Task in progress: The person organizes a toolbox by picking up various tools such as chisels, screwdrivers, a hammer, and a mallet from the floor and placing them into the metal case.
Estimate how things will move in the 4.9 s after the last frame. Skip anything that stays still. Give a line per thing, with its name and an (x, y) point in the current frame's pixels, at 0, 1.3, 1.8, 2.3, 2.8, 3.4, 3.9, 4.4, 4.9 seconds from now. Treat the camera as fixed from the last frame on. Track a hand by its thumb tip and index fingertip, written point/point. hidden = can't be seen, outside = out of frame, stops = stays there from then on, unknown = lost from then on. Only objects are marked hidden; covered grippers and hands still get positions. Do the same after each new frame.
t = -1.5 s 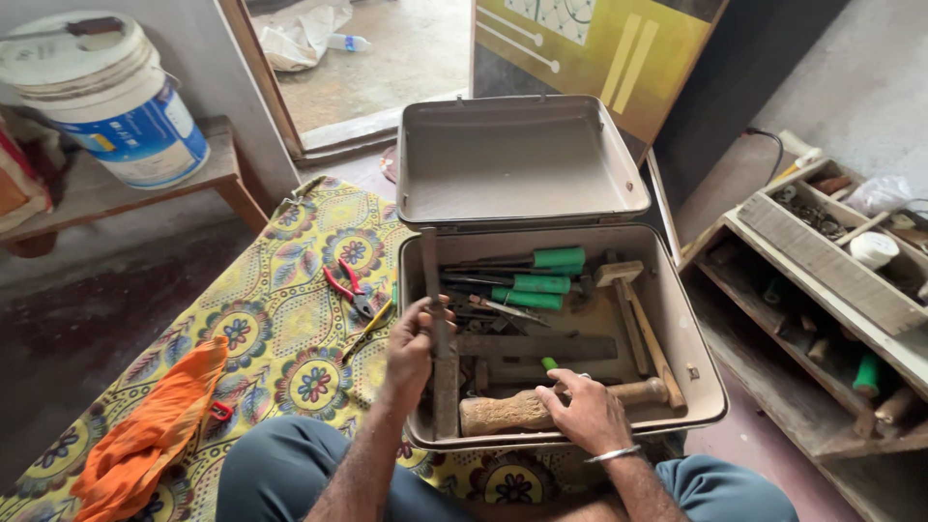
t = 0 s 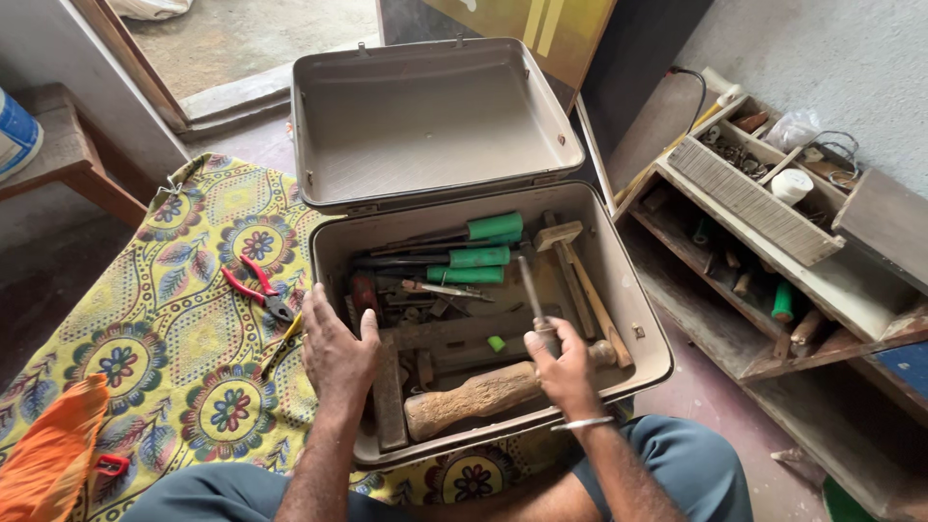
metal file with grey handle: (538, 307) hidden (575, 309) stops
wooden mallet with waisted head: (806, 329) (806, 329) (806, 329) (806, 329) (822, 338) (825, 338) (829, 369) (645, 278) (553, 289)
left hand: (367, 315)/(311, 288) (446, 328)/(432, 305) (704, 370)/(691, 322) (681, 402)/(683, 359) (659, 383)/(670, 372) (682, 387)/(689, 357) (696, 384)/(700, 353) (579, 361)/(568, 332) (370, 303)/(360, 290)
right hand: (526, 334)/(533, 324) (568, 300)/(571, 301) (725, 300)/(719, 303) (800, 334)/(828, 337) (812, 325)/(820, 341) (809, 346)/(791, 359) (805, 405)/(776, 410) (671, 351)/(656, 366) (581, 339)/(583, 327)

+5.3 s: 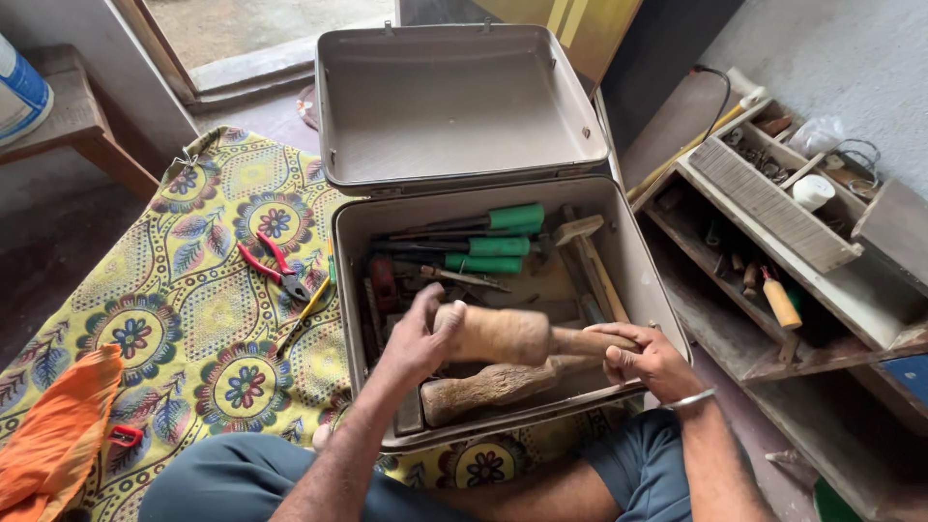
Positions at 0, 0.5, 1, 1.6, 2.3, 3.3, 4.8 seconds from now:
wooden mallet with waisted head: (529, 338) (538, 369) (543, 377) (532, 381) (509, 380) (388, 319) (622, 279)
left hand: (459, 310)/(439, 291) (494, 401)/(478, 368) (497, 400)/(484, 361) (467, 335)/(458, 327) (337, 273)/(335, 268) (342, 290)/(340, 282) (363, 290)/(330, 281)
right hand: (604, 350)/(588, 332) (596, 360)/(586, 343) (571, 377)/(571, 353) (561, 396)/(546, 360) (535, 396)/(524, 361) (381, 369)/(414, 370) (614, 313)/(643, 314)

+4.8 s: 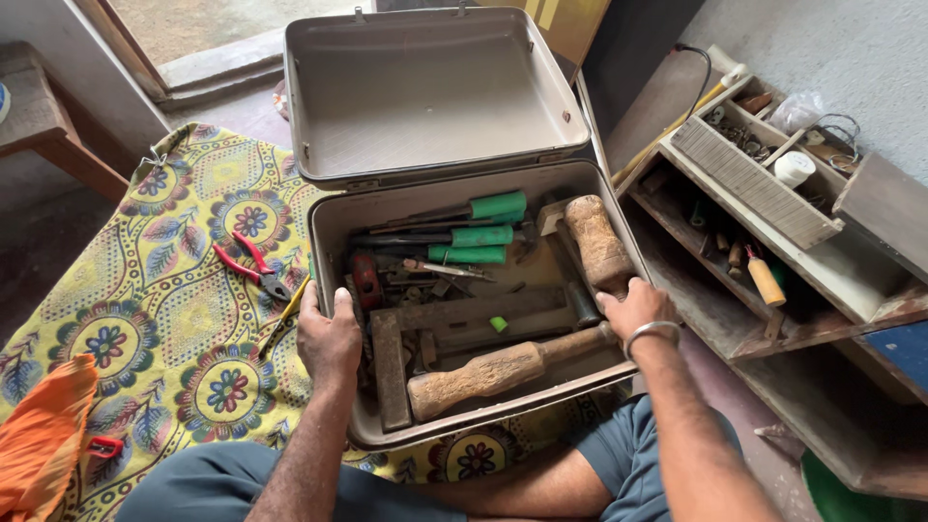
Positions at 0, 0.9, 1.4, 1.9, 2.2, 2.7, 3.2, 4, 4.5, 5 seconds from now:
red hacksaw with wooden handle: (760, 273) (760, 273) (760, 273) (760, 273) (760, 273) (760, 273) (773, 277) (777, 271) (749, 272) (889, 244)
left hand: (342, 292)/(307, 285) (341, 291)/(304, 280) (350, 289)/(310, 278) (361, 285)/(309, 259) (592, 332)/(598, 306) (704, 336)/(706, 306) (690, 343)/(695, 315) (686, 345)/(692, 316) (699, 337)/(700, 310) (693, 343)/(694, 315)
right hand: (600, 300)/(628, 299) (586, 268)/(596, 226) (583, 276)/(648, 238) (606, 259)/(652, 240) (658, 269)/(656, 266) (746, 285)/(772, 280) (758, 275)/(777, 281) (753, 282)/(784, 285) (755, 366)/(780, 360) outside

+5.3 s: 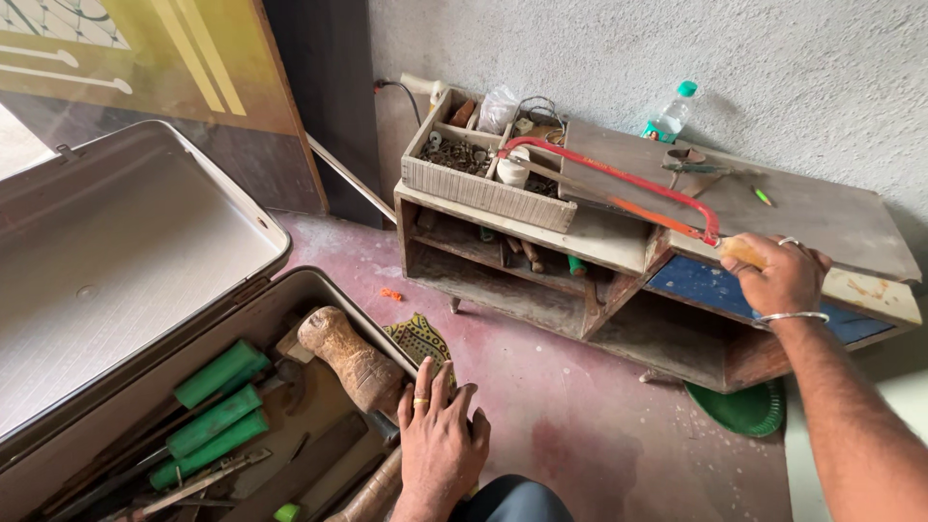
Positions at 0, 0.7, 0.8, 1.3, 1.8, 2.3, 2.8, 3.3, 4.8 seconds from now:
red hacksaw with wooden handle: (626, 197) (645, 174) (631, 169) stops
wide chisel with green handle: (576, 265) (576, 265) (576, 265) (592, 264) (577, 285) (536, 340) (265, 455) (184, 521) (167, 418)
left hand: (479, 416)/(469, 385) (480, 414)/(470, 381) (481, 414)/(470, 380) (485, 419)/(478, 387) (480, 416)/(473, 385) (401, 448)/(378, 408) outside outside (255, 496)/(256, 484)
right hand: (723, 261)/(734, 247) (724, 234)/(740, 224) (678, 254)/(681, 255) (580, 267)/(609, 258) (576, 302)/(579, 311) (561, 415)/(562, 405) (305, 444)/(328, 422) (254, 495)/(239, 465) (275, 422)/(287, 402)

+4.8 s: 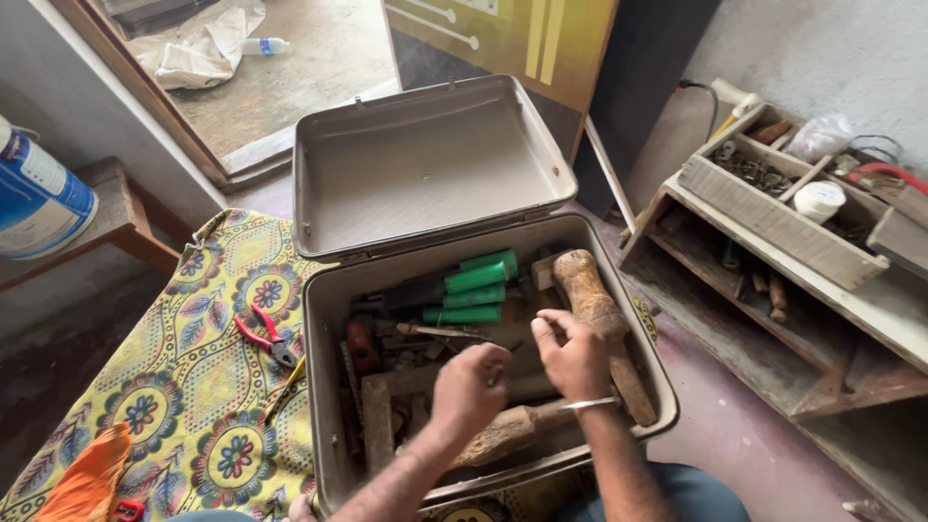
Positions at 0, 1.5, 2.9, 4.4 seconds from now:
chisel with wooden handle: (777, 297) (789, 303) (674, 327) (471, 346)
claw hammer with wooden handle: (760, 283) (760, 283) (760, 283) (633, 305)
left hand: (504, 364)/(505, 356) (686, 377)/(695, 341) (703, 368)/(674, 339) (501, 353)/(512, 360)
right hand: (535, 321)/(541, 313) (781, 299)/(797, 310) (788, 326)/(796, 332) (692, 360)/(669, 359)

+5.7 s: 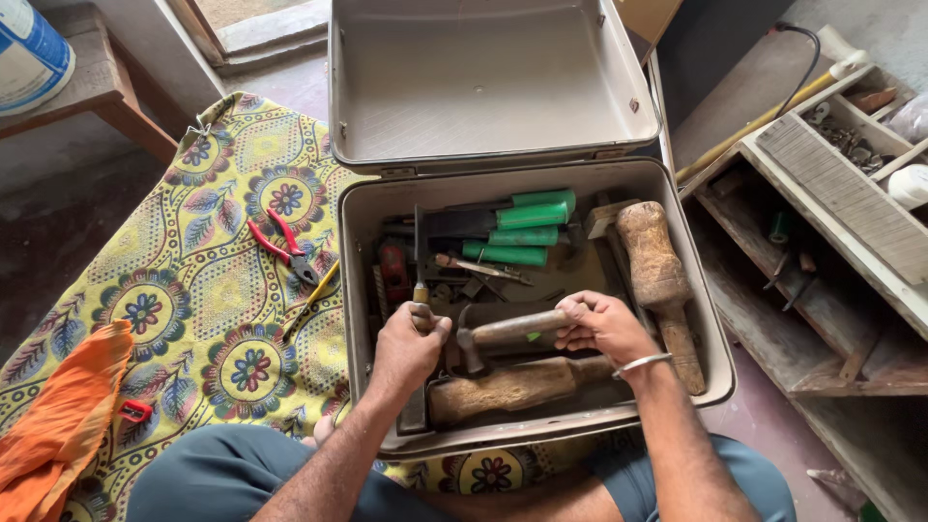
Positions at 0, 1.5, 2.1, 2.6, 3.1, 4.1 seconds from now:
chisel with wooden handle: (420, 287) (481, 306) (508, 208) (495, 201) stops
claw hammer with wooden handle: (508, 331) hidden (524, 346) (518, 346) (538, 346) (622, 338)
left hand: (449, 320)/(433, 319) (490, 350)/(485, 326) (482, 342)/(475, 332) (479, 345)/(472, 336) (479, 345)/(483, 332) (783, 317)/(778, 295)
right hand: (566, 300)/(559, 309) (509, 342)/(502, 316) (527, 207)/(522, 197) (544, 207)/(546, 191) (626, 302)/(629, 290) (810, 309)/(795, 307)

